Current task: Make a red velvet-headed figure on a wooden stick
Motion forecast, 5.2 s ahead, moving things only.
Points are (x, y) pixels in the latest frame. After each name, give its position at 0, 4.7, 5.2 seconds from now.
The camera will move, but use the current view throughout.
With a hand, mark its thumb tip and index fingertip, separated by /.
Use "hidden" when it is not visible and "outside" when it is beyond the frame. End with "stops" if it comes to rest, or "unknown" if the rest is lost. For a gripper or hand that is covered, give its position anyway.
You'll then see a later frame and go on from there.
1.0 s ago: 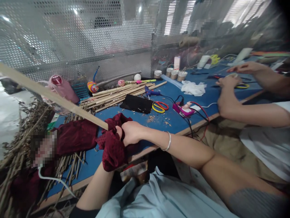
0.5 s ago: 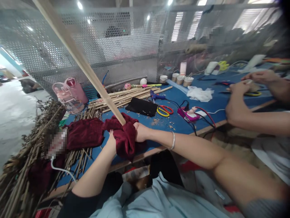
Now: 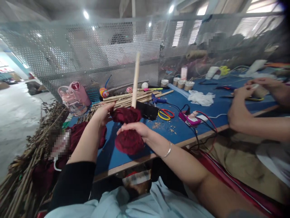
wooden stick with red velvet-wrapped head: (130, 117) (127, 60) (130, 89)
right hand: (123, 126)/(120, 131) (137, 84)/(138, 85) unknown

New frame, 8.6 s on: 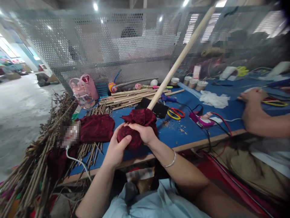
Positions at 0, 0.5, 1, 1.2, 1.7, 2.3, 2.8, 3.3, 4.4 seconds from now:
wooden stick with red velvet-wrapped head: (143, 118) (147, 123) (146, 119) (152, 115) (144, 120) (141, 127) (132, 133) (141, 118) (137, 133)
left hand: (129, 134)/(125, 123) (143, 117)/(134, 111) (122, 114)/(124, 111) (139, 138)/(123, 119) (137, 137)/(140, 127) (136, 139)/(143, 139) (134, 121)/(134, 124) (126, 129)/(130, 139) (149, 152)/(151, 151)

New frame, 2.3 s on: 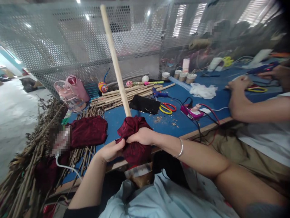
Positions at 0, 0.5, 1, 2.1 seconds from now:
wooden stick with red velvet-wrapped head: (131, 126) (123, 134) (131, 117) (128, 132)
left hand: (126, 139)/(135, 138) (125, 121)/(126, 123) (116, 130)/(122, 140) (141, 151)/(144, 149)
right hand: (127, 141)/(128, 142) (122, 163)/(121, 166) (126, 130)/(124, 133) (132, 147)/(133, 151)

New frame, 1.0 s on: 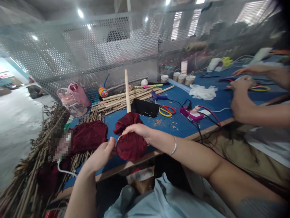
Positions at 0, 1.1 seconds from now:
wooden stick with red velvet-wrapped head: (130, 122) (127, 137)
left hand: (115, 135)/(121, 144) (139, 155)/(143, 153)
right hand: (124, 134)/(122, 137) (131, 151)/(132, 156)

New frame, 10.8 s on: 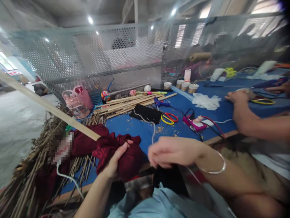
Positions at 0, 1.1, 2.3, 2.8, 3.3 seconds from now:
wooden stick with red velvet-wrapped head: (108, 147) hidden (115, 149) (120, 151) (126, 153)
thin metal wire: (154, 132) (143, 131) (139, 133) (133, 132) (141, 143)
right hand: (170, 123)/(182, 129) (140, 161)/(135, 159) (155, 139)/(162, 143) (143, 165)/(148, 172) (144, 142)/(151, 141)

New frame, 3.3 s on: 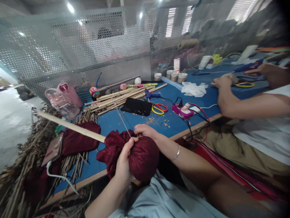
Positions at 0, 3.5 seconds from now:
wooden stick with red velvet-wrapped head: (114, 146) (102, 156)
thin metal wire: (130, 135) (121, 135)
left hand: (129, 136)/(136, 139) (111, 151)/(127, 147)
right hand: (134, 134)/(141, 132) (125, 135)/(121, 132)

